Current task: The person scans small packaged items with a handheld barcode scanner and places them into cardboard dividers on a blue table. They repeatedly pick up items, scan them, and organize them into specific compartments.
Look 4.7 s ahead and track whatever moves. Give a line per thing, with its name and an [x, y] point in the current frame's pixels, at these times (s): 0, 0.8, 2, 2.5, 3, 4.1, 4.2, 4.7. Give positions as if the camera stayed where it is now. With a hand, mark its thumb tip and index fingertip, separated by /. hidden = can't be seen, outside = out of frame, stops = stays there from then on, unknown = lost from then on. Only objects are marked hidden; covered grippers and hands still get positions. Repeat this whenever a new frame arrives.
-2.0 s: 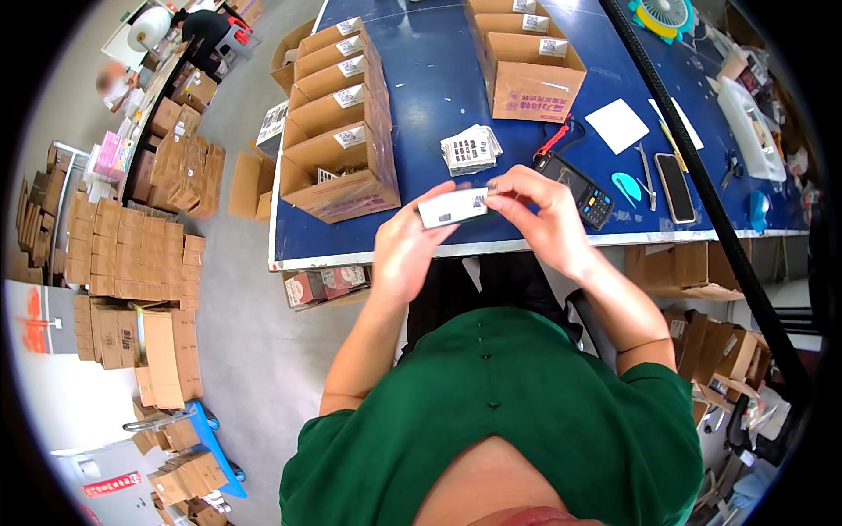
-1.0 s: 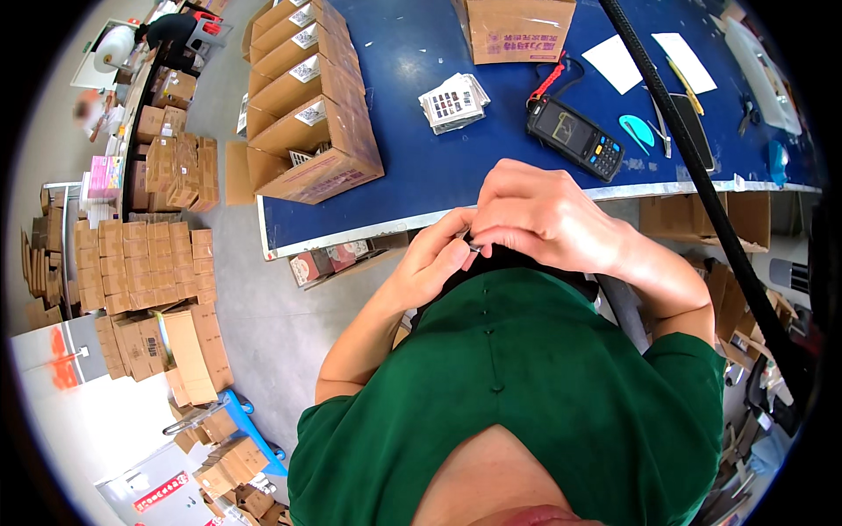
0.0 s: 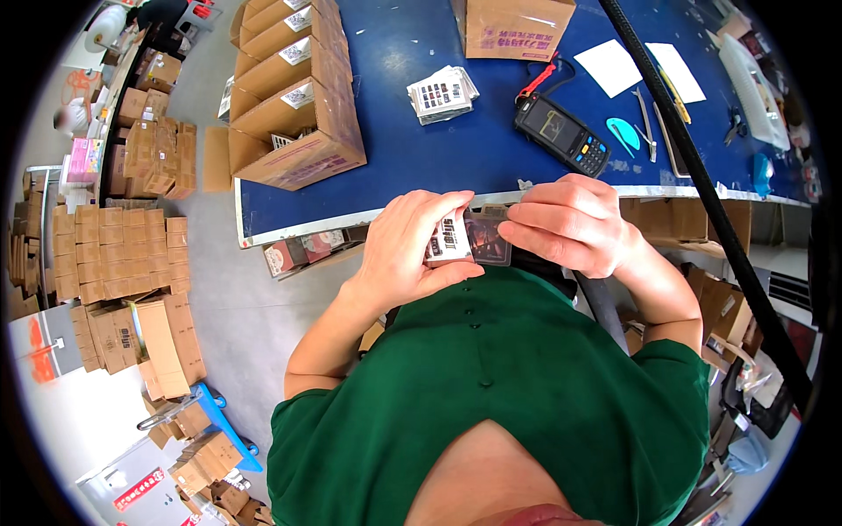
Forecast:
white labeled card packet: [454, 238] [485, 204] [498, 179] outside hidden hidden hidden hidden
stack of white labeled card packets: [441, 95] [441, 95] [441, 95] [441, 95] [450, 101] [456, 161] [460, 206] [440, 277]
left hand: [484, 275]/[468, 193] [498, 216]/[511, 185] [522, 198]/[522, 205] [449, 104]/[446, 83] [449, 111]/[421, 84] [470, 188]/[464, 159] [448, 207]/[474, 188] [451, 287]/[466, 261]
right hand: [530, 241]/[512, 225] [509, 181]/[510, 172] [513, 165]/[513, 161] outside outside [469, 176]/[456, 144] [466, 219]/[449, 185] [483, 274]/[471, 262]

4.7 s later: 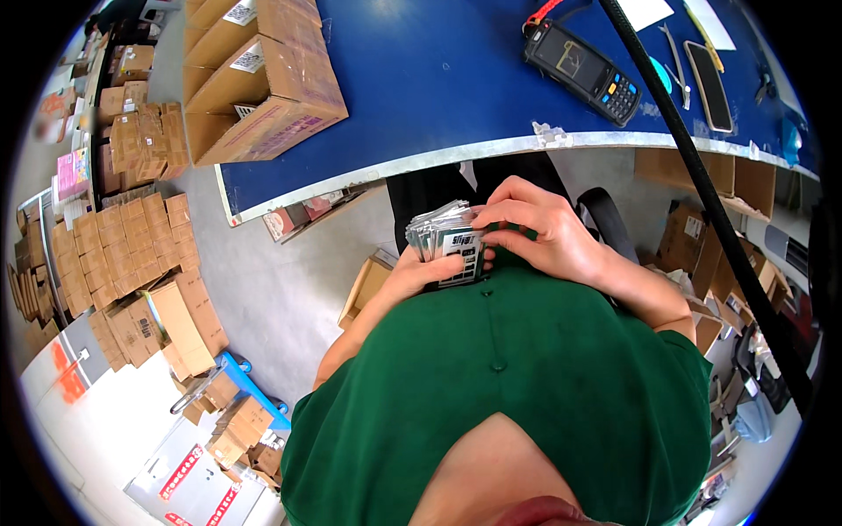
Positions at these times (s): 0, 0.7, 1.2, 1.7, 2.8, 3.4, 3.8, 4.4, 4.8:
stack of white labeled card packets: [446, 241] [456, 257] [457, 256] [459, 258] [460, 257] [461, 263] [465, 266] [470, 267] [462, 267]
left hand: [458, 256]/[474, 218] [450, 263]/[474, 238] [462, 292]/[454, 254] [464, 283]/[465, 249] [468, 271]/[481, 243] [481, 284]/[485, 254] [490, 282]/[495, 246] [500, 291]/[502, 255] [459, 276]/[474, 246]
right hand: [495, 237]/[480, 225] [508, 256]/[502, 255] [505, 269]/[501, 260] [508, 270]/[506, 265] [507, 260]/[504, 250] [507, 267]/[509, 259] [507, 268]/[510, 260] [507, 272]/[514, 263] [503, 269]/[501, 258]

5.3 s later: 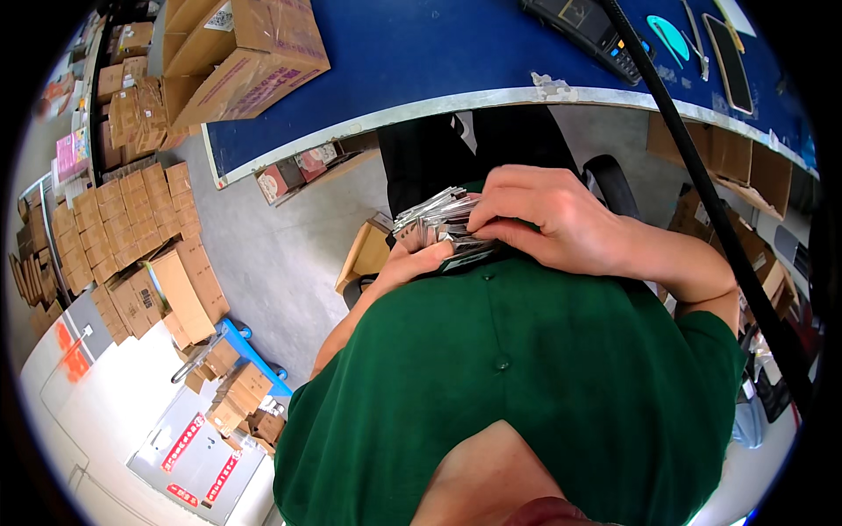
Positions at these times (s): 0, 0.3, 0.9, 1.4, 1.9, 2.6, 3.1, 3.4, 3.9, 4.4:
left hand: [443, 249]/[459, 217] [459, 264]/[468, 205] [448, 252]/[466, 216] [452, 258]/[468, 218] [458, 258]/[468, 215] [437, 239]/[458, 211] [432, 254]/[456, 209] [442, 254]/[460, 197] [445, 257]/[458, 219] [440, 256]/[465, 224]
right hand: [488, 236]/[485, 225] [489, 239]/[485, 232] [494, 224]/[492, 221] [497, 220]/[495, 216] [499, 244]/[496, 239] [489, 246]/[487, 237] [491, 239]/[488, 231] [501, 245]/[497, 239] [488, 233]/[485, 227] [495, 204]/[493, 198]

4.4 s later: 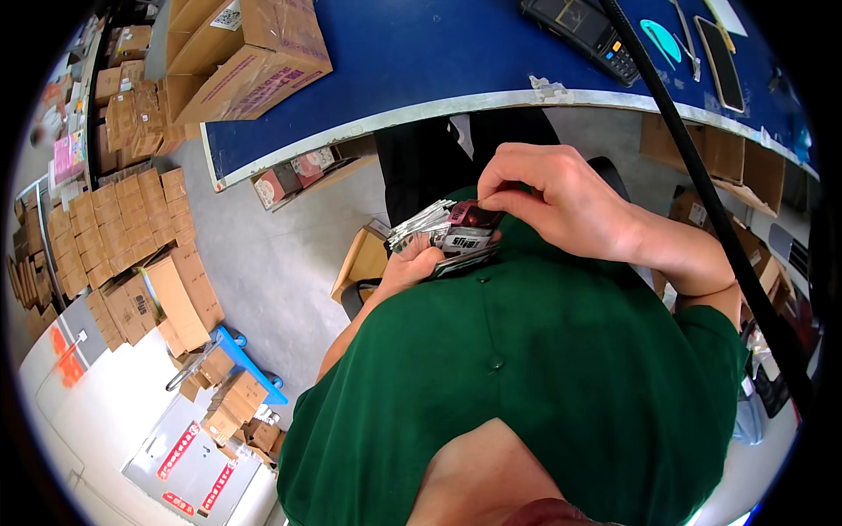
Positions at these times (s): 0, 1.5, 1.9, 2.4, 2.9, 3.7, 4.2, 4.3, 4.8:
stack of white labeled card packets: [434, 238] [385, 296] [364, 227] [383, 131] hidden outside outside stops
dark-edged labeled card packet: [471, 231] [175, 51] hidden hidden hidden hidden hidden hidden hidden
bunch of sleeved card packets: hidden hidden [236, 69] [236, 69] [236, 69] [236, 69] [233, 62] [248, 76] [257, 85]
left hand: [441, 256]/[465, 225] [364, 326]/[424, 259] [374, 268]/[396, 188] [405, 160]/[427, 103] [404, 94]/[414, 84] outside [204, 94]/[211, 85] [216, 87]/[227, 81] [218, 103]/[231, 79]
right hand: [497, 201]/[494, 196] outside [193, 65]/[172, 59] [411, 140]/[339, 98] unknown

